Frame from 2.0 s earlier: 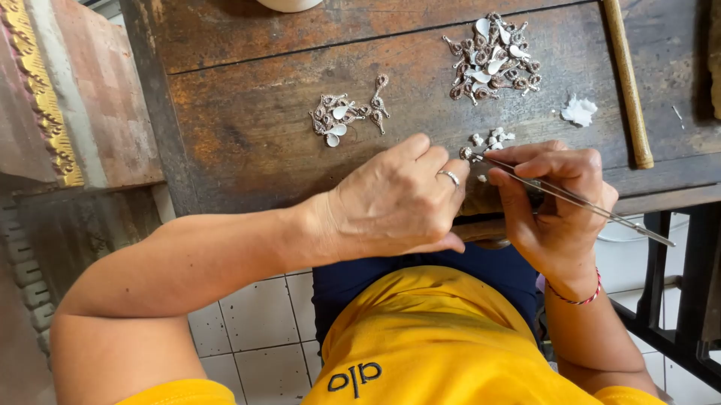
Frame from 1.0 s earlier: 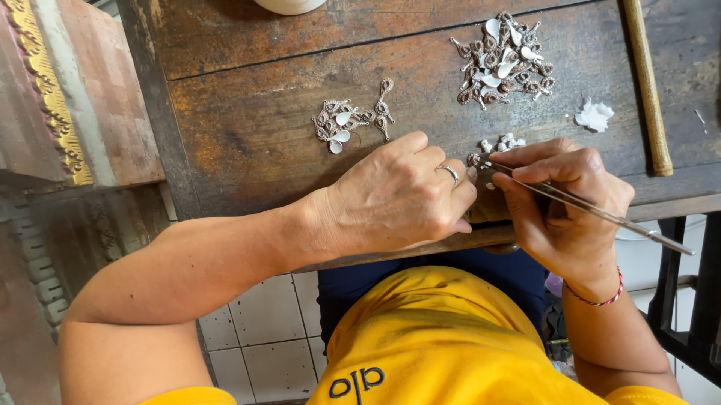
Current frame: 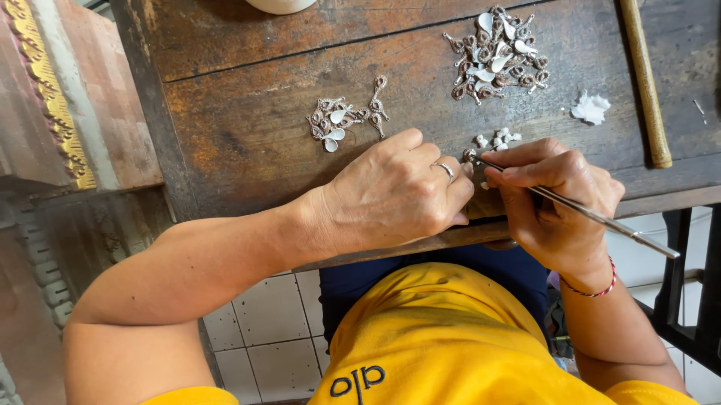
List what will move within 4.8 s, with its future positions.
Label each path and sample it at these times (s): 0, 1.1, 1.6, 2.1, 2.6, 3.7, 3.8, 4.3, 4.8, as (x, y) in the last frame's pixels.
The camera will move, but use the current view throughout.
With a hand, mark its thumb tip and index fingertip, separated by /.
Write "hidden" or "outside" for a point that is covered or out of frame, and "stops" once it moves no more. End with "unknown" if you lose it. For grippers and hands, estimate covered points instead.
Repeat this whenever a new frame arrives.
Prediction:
metal tweezers: (578, 208) (587, 214) (559, 212) (560, 216) (578, 191) (579, 190) (581, 188) (592, 159) (594, 206)
small silver scroll piece with loop: (471, 156) (471, 157) (469, 154) (468, 155) (468, 152) (469, 153) (468, 152) (467, 152) (483, 145)
left hand: (470, 209)/(446, 189) (473, 214)/(442, 183) (486, 228)/(454, 172) (488, 216)/(443, 190) (488, 194)/(456, 195) (486, 206)/(454, 187) (482, 201)/(454, 186) (483, 201)/(456, 181) (370, 41)/(406, 21)
right hand: (497, 164)/(512, 178) (500, 166)/(512, 180) (491, 163)/(503, 174) (494, 168)/(504, 180) (495, 158)/(508, 167) (489, 158)/(514, 164) (489, 159)/(511, 162) (495, 148)/(521, 151) (509, 151)/(539, 159)

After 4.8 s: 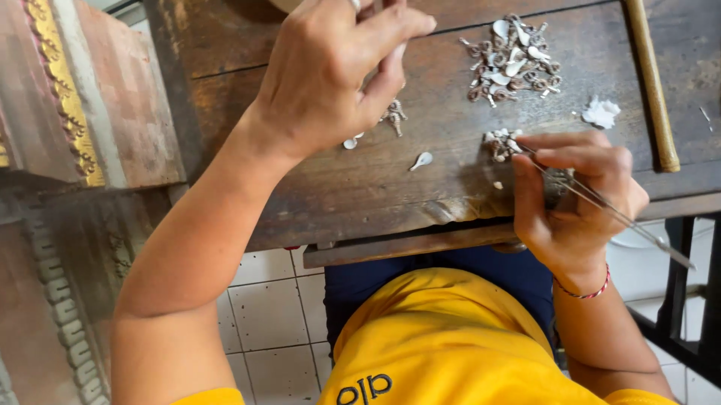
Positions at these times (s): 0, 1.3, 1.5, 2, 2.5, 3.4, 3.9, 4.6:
metal tweezers: (603, 205) (609, 226) (580, 214) (558, 217) (679, 216) (643, 228) (644, 231) (637, 231)
small silver teardrop piece: (422, 161) (422, 161) (471, 156) hidden hidden (478, 167) (458, 172) (336, 152)
left hand: (390, 43)/(426, 25) (452, 146)/(442, 128) (462, 181)/(437, 166) (468, 207)/(441, 176) (468, 157)/(473, 157) (464, 172)/(479, 172) (444, 173)/(456, 173) (342, 177)/(331, 139)
right hand: (519, 151)/(549, 159) (515, 187)/(552, 184) (500, 176)/(525, 183) (487, 172)/(492, 189) (603, 166)/(656, 181) (601, 177)/(630, 190) (596, 177)/(625, 189) (590, 178)/(609, 189)

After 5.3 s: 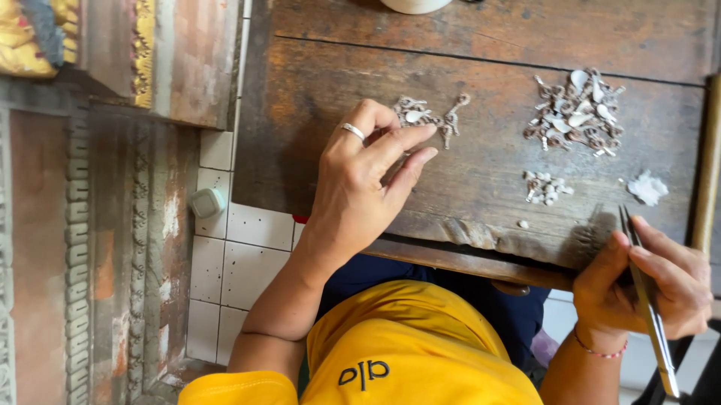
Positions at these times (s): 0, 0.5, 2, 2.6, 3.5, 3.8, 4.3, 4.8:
metal tweezers: (648, 300) (644, 298) (634, 289) (635, 288) (627, 283) (626, 283) (628, 283) (634, 293)
left hand: (430, 148)/(431, 126) (542, 185)/(526, 182) (379, 146)/(397, 140) (326, 129)/(355, 120) (379, 152)/(400, 110) (369, 149)/(385, 121) (369, 154)/(374, 149) (413, 156)/(401, 166)
right hand: (620, 234)/(643, 258) (617, 237)/(634, 251) (612, 241)/(623, 251) (619, 247)/(627, 258) (613, 250)/(619, 262) (611, 251)/(618, 264) (613, 251)/(619, 264) (617, 241)/(626, 255)

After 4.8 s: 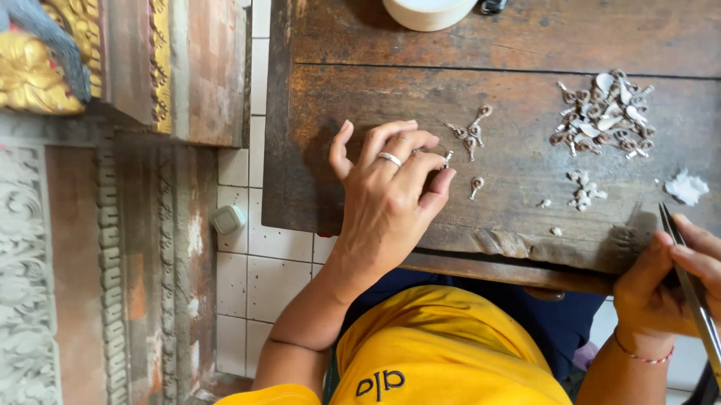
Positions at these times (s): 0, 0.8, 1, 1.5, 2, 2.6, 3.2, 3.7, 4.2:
metal tweezers: (692, 292) (681, 281) (690, 290) (687, 291) (687, 293) (694, 291) outside outside outside
small silver teardrop piece: (447, 160) (465, 182) (471, 185) (475, 198) (476, 199) (487, 202) (488, 254) (485, 271) (486, 252)
left hand: (449, 166)/(437, 177) (454, 194)/(452, 190) (460, 198)/(458, 192) (462, 211)/(464, 204) (470, 213)/(467, 207) (471, 212)/(472, 205) (484, 270)/(480, 255) (483, 285)/(478, 274) (471, 258)/(480, 254)
right hand: (668, 239)/(679, 253) (657, 233)/(670, 247) (656, 228)/(674, 242) (654, 225)/(667, 237) (657, 227)/(671, 242) (663, 230)/(676, 242) outside outside outside

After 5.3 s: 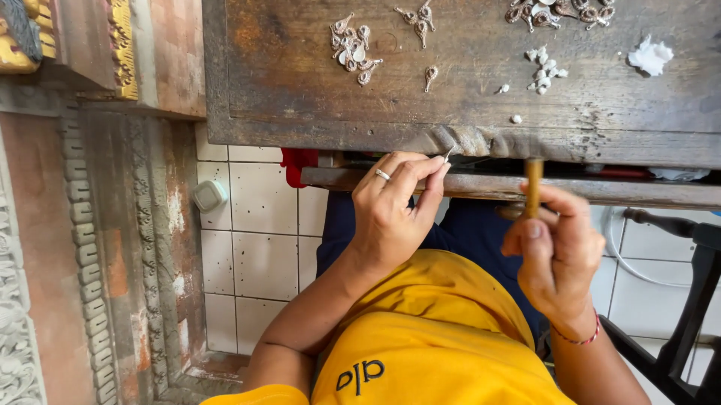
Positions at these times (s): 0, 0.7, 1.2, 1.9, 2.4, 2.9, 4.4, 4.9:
needle file with wooden handle: (533, 197) (517, 226) (522, 219) (541, 206) (531, 229) (518, 233) (517, 202) (520, 198)
small silver teardrop piece: (447, 158) (468, 158) (469, 155) (480, 158) stops
left hand: (441, 165)/(442, 162) (466, 158)/(459, 177) (462, 155)/(457, 183) (473, 166)/(469, 178) (470, 162)/(477, 174) (468, 164)/(469, 182) stops
right hand: (539, 219)/(534, 186) (521, 253)/(513, 224) (524, 245)/(511, 215) (515, 236)/(542, 185) (518, 255)/(522, 214) (513, 264)/(510, 218) (512, 225)/(501, 195) (518, 226)/(503, 196)

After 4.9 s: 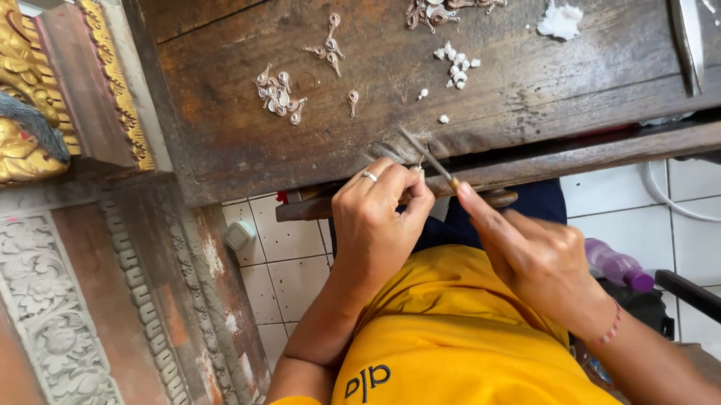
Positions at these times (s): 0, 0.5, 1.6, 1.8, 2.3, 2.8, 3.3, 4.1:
needle file with wooden handle: (466, 196) (463, 204) (496, 192) (498, 178) (487, 209) (463, 201) (454, 188) (508, 188)
small silver teardrop piece: (418, 168) (415, 167) (446, 228) (450, 219) (408, 178) (407, 173) (407, 165) (460, 203)
left hand: (410, 173)/(411, 192) (401, 171)/(408, 194) (438, 234)/(447, 231) (443, 228)/(455, 223) (407, 187)/(410, 199) (404, 182)/(405, 197) (405, 175)/(404, 194) (460, 215)/(457, 234)
right hand: (490, 216)/(460, 193) (484, 235)/(460, 199) (457, 217)/(453, 211) (457, 204)/(457, 205) (486, 228)/(487, 186) (482, 219)/(457, 200) (482, 206)/(449, 188) (475, 202)/(467, 182)

